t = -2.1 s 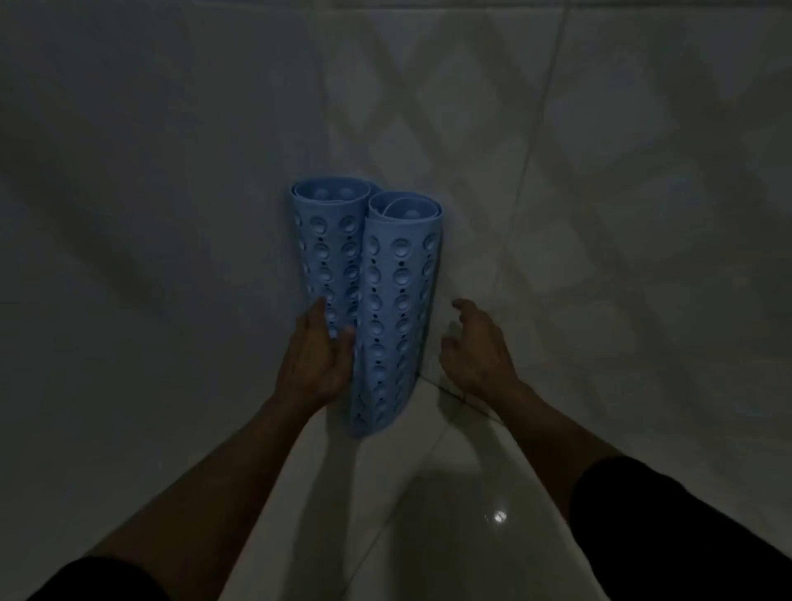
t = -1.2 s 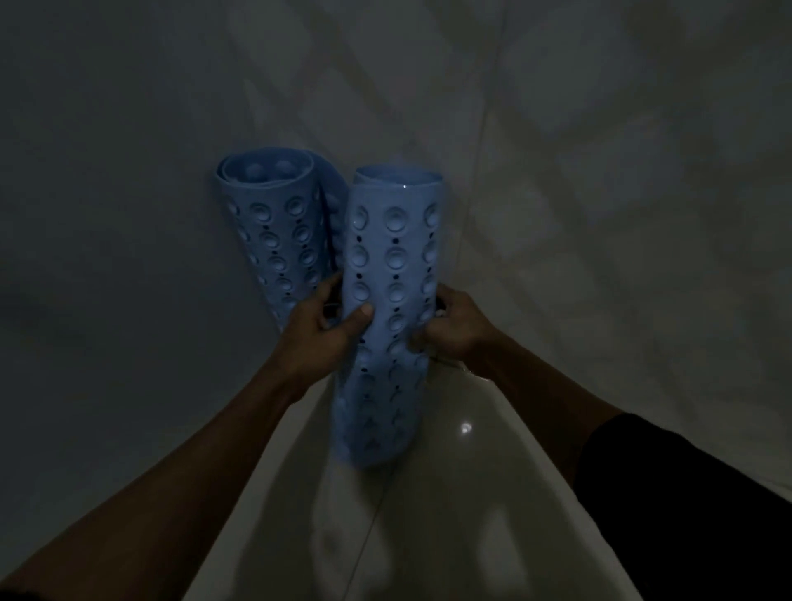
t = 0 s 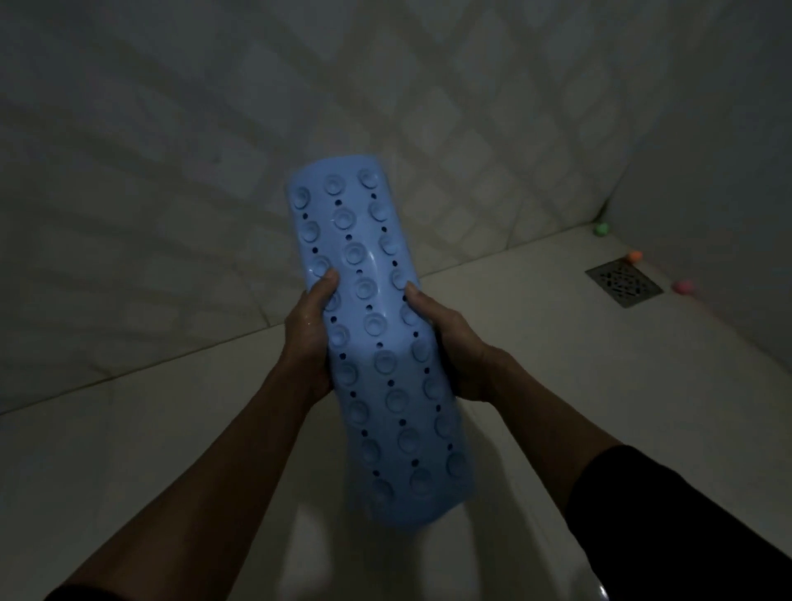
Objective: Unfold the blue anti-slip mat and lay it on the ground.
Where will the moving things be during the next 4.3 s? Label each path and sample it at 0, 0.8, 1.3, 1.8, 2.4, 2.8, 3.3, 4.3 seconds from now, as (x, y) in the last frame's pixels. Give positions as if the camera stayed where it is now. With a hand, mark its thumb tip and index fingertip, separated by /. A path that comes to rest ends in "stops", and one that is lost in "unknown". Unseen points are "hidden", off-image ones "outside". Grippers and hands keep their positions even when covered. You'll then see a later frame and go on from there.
blue anti-slip mat: (377, 337) (475, 375) (513, 357) (498, 372) (494, 381) (473, 394) (440, 406) (440, 413)
left hand: (341, 272)/(365, 276) (463, 337)/(408, 350) (510, 335)/(462, 340) (478, 353)/(447, 350) (458, 377)/(443, 377) (409, 391)/(391, 401) (362, 430)/(357, 429) (308, 485)/(331, 500)
right hand: (404, 289)/(374, 308) (485, 323)/(469, 348) (523, 311)/(515, 329) (499, 341)/(506, 330) (467, 365)/(476, 348) (416, 402)/(436, 372) (375, 417)/(400, 384) (303, 450)/(339, 403)

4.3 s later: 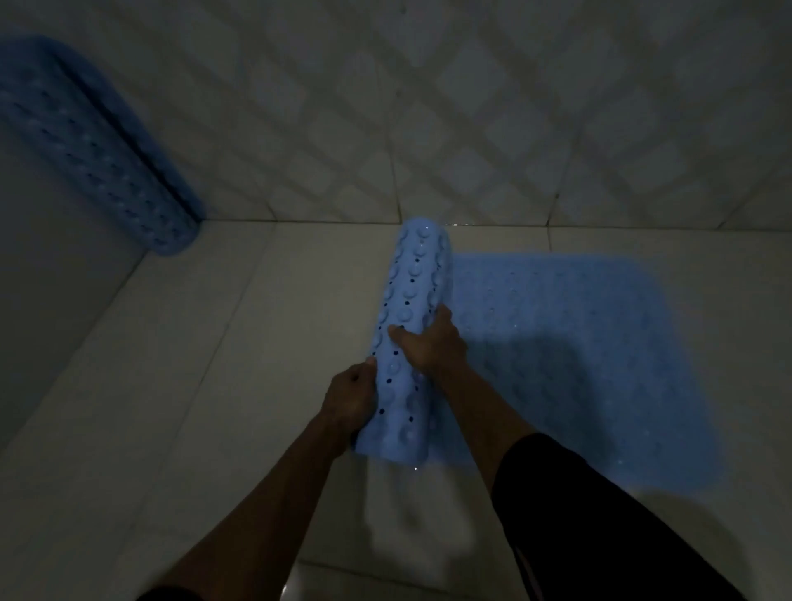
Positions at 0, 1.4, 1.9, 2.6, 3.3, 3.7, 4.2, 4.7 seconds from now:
blue anti-slip mat: (526, 357) (441, 352) (455, 353) (449, 343) stops
left hand: (372, 354)/(387, 379) (273, 380)/(253, 346) (298, 345)/(292, 333) (344, 293)/(337, 266) (346, 291)/(339, 267) (431, 331)/(419, 300) (526, 304)/(509, 267) (526, 311)/(507, 273)
right hand: (380, 322)/(430, 307) (299, 327)/(303, 301) (344, 310)/(348, 292) (363, 295)/(379, 262) (365, 295)/(380, 264) (479, 327)/(498, 296) (549, 300)/(581, 272) (547, 295)/(589, 263)

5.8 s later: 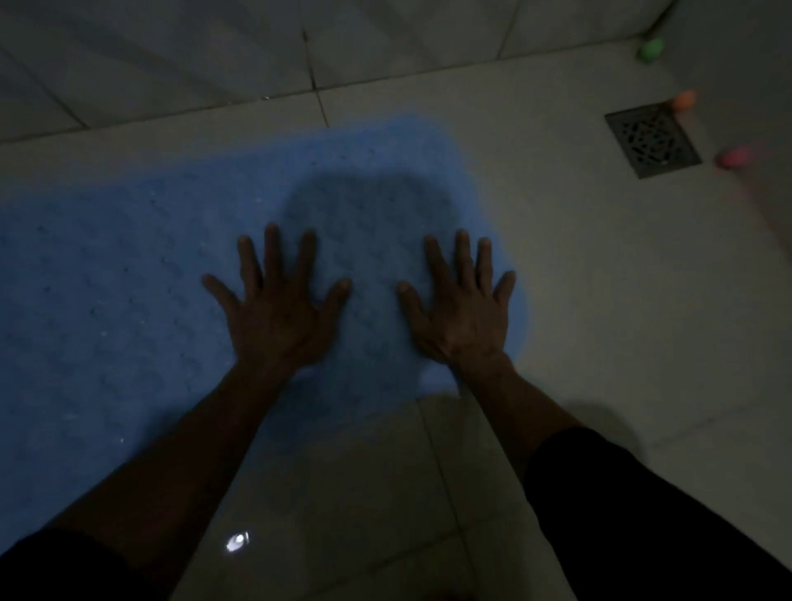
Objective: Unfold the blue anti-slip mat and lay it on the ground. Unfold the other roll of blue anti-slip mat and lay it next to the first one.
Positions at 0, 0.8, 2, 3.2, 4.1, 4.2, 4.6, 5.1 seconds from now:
left hand: (345, 280)/(306, 231) (358, 362)/(326, 306) (12, 445)/outside outside outside outside outside outside
right hand: (404, 284)/(436, 233) (402, 312)/(434, 265) (54, 434)/(63, 354) outside outside outside outside outside

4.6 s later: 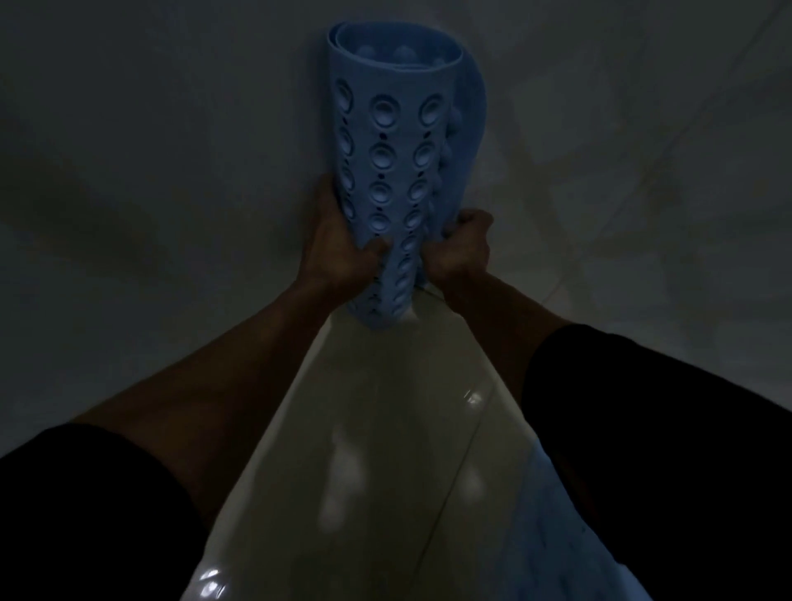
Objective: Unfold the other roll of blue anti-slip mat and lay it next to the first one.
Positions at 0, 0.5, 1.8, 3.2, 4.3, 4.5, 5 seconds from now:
blue anti-slip mat: (398, 180) (392, 183) outside outside outside outside outside
left hand: (386, 232)/(351, 184) (392, 239)/(348, 199) outside unknown
right hand: (420, 234)/(455, 223) (384, 266)/(414, 216) outside unknown

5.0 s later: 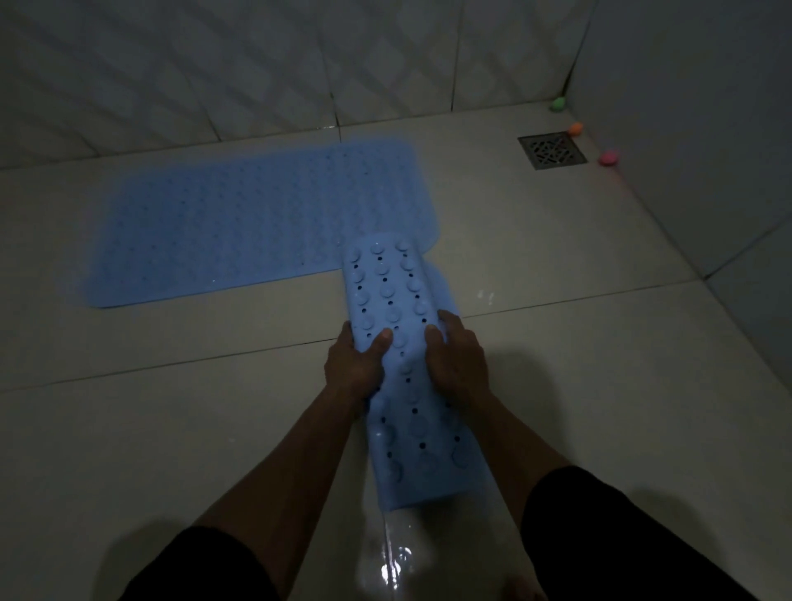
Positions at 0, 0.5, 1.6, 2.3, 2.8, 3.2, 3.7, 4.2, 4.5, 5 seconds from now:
blue anti-slip mat: (406, 366) (391, 377) (335, 386) (309, 392) (291, 396) (282, 398) (276, 404) (281, 409) (277, 406) (262, 398)
left hand: (397, 326)/(373, 321) (321, 332)/(316, 329) (233, 355)/(219, 352) (172, 371)/(164, 367) (117, 413)/(105, 385) (131, 421)/(91, 380) (67, 408)/(7, 380) (156, 360)/(136, 336) (156, 355)/(137, 330) (135, 357)/(115, 329)
right hand: (429, 328)/(436, 318) (372, 334)/(382, 322) (242, 359)/(283, 332) (198, 361)/(229, 332) (157, 367)/(188, 340) (171, 372)/(179, 344) (178, 377)/(181, 349) (185, 350)/(191, 313) (187, 346)/(193, 309) (156, 350)/(165, 308)

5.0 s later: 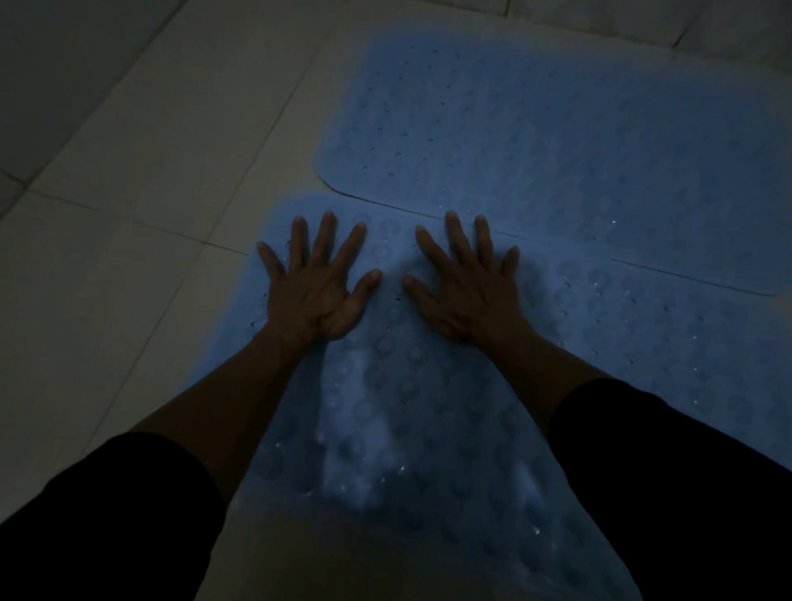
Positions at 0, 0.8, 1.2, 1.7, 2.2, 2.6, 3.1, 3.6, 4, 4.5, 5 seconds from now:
left hand: (378, 270)/(359, 222) (364, 218)/(337, 171) (362, 213)/(335, 171) (350, 298)/(322, 254) (344, 382)/(304, 331) (348, 384)/(304, 334) (604, 487)/(572, 417) (621, 486)/(599, 416) (656, 390)/(617, 325) (683, 286)/(660, 234) (678, 282)/(655, 230)
right hand: (407, 275)/(425, 224) (389, 244)/(404, 194) (388, 245)/(405, 195) (390, 251)/(405, 206) (381, 399)/(401, 332) (400, 414)/(413, 352) (676, 518)/(716, 461) (680, 521)/(719, 463) (726, 415)/(759, 379) (700, 294)/(739, 254) (700, 292)/(744, 255)

